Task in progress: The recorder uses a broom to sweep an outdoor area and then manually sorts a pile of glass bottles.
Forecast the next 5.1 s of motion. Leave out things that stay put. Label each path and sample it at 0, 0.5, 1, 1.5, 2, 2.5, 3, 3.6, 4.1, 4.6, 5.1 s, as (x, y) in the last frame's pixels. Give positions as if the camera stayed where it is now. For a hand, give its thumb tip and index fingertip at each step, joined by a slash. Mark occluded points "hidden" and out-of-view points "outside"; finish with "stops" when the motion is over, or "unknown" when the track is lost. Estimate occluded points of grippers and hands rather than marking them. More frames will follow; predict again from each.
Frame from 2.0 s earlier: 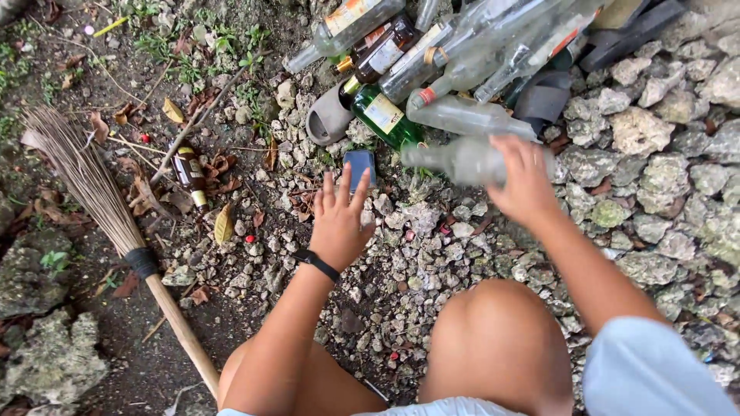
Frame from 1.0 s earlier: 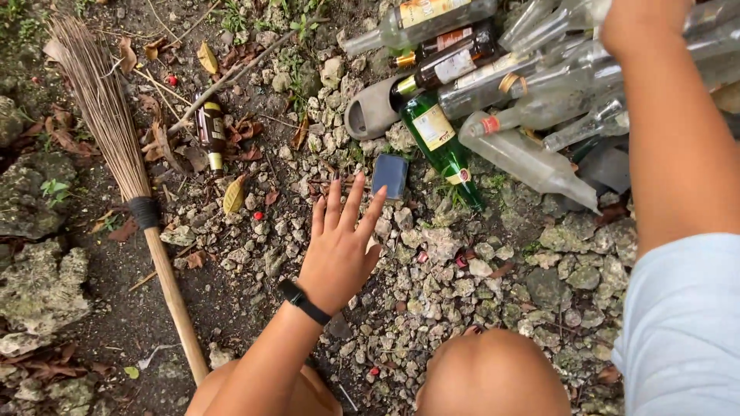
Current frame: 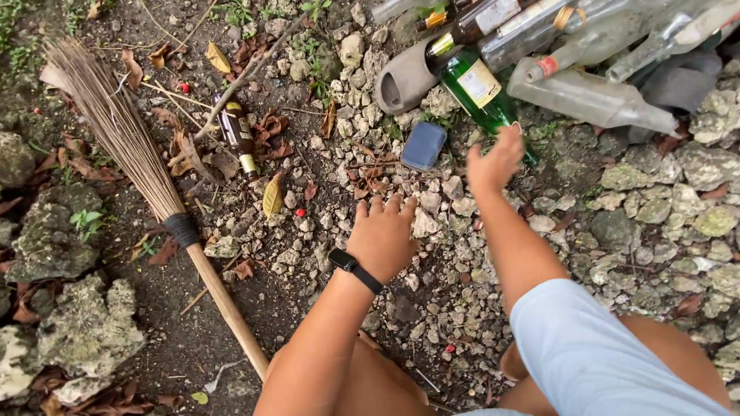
clear bottle with orange label: (399, 6) (399, 6) (399, 6) (399, 6) (399, 6) (399, 6) outside outside outside outside outside
brown bottle with gold neck label: (486, 20) (486, 20) (486, 20) (486, 20) (486, 20) (486, 20) (486, 20) (486, 20) (486, 20) (486, 20) (502, 10)
left hand: (413, 244)/(410, 196) (415, 251)/(415, 200) (437, 247)/(443, 197) (446, 237)/(460, 174) (360, 155)/(354, 145) (384, 127)/(377, 127) (458, 99)/(453, 87) (478, 89)/(476, 79) (449, 105)/(446, 101) (420, 115)/(416, 111) (418, 127)/(413, 122)
right hand: (474, 149)/(498, 130) (521, 114)/(545, 113) (598, 93)/(590, 114) (508, 139)/(522, 139) (426, 155)/(431, 135) (425, 25)/(415, 10) (422, 13)/outside outside outside (486, 14)/(464, 14) (461, 38)/(456, 26)

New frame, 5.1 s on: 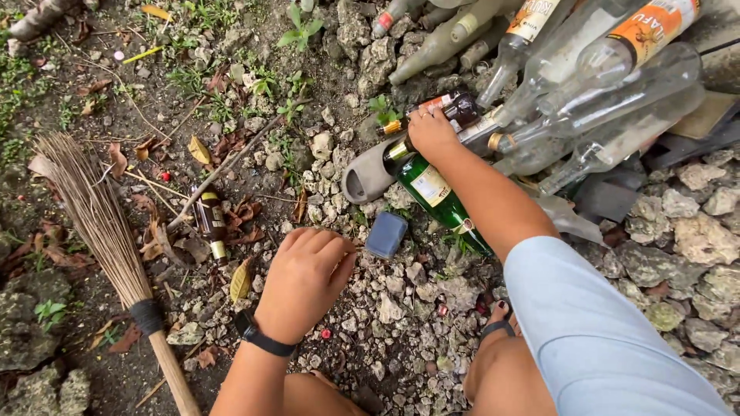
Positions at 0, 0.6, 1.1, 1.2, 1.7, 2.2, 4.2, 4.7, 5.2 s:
brown bottle with gold neck label: (453, 116) (442, 85) (480, 60) (488, 55) (532, 26) (532, 26) (532, 26) (544, 14) (554, 14)
small brown bottle with orange cap: (430, 107) (430, 107) (430, 107) (430, 107) (430, 107) (421, 121) hidden hidden hidden
left hand: (352, 257)/(346, 253) (354, 255)/(351, 249) (357, 250)/(355, 245) (357, 249)/(355, 244) (348, 236)/(343, 233) (336, 246)/(334, 227) (340, 249)/(339, 234) (350, 249)/(349, 234) (359, 245)/(357, 232)
right hand: (420, 136)/(416, 126) (457, 83)/(439, 61) unknown

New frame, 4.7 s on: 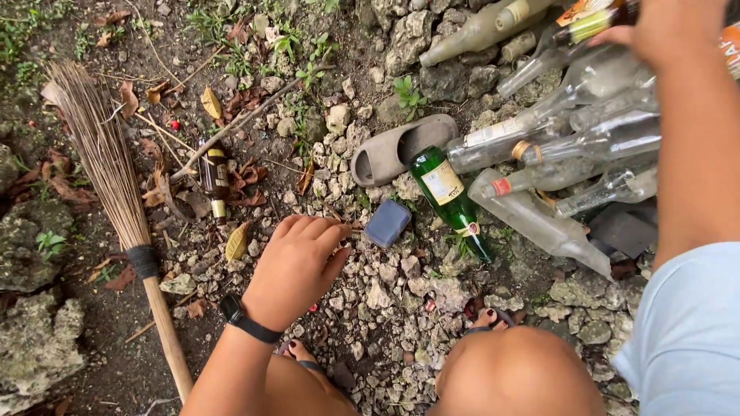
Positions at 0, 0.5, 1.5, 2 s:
small blue plastic case: (387, 222) (387, 222) (373, 219) (300, 263)
left hand: (346, 249)/(348, 233) (356, 247)/(356, 233) (313, 278)/(304, 251) (299, 288)/(288, 254)
right hand: (610, 36)/(649, 7) (647, 28)/(674, 15) (398, 234)/(373, 228) (345, 228)/(351, 203)

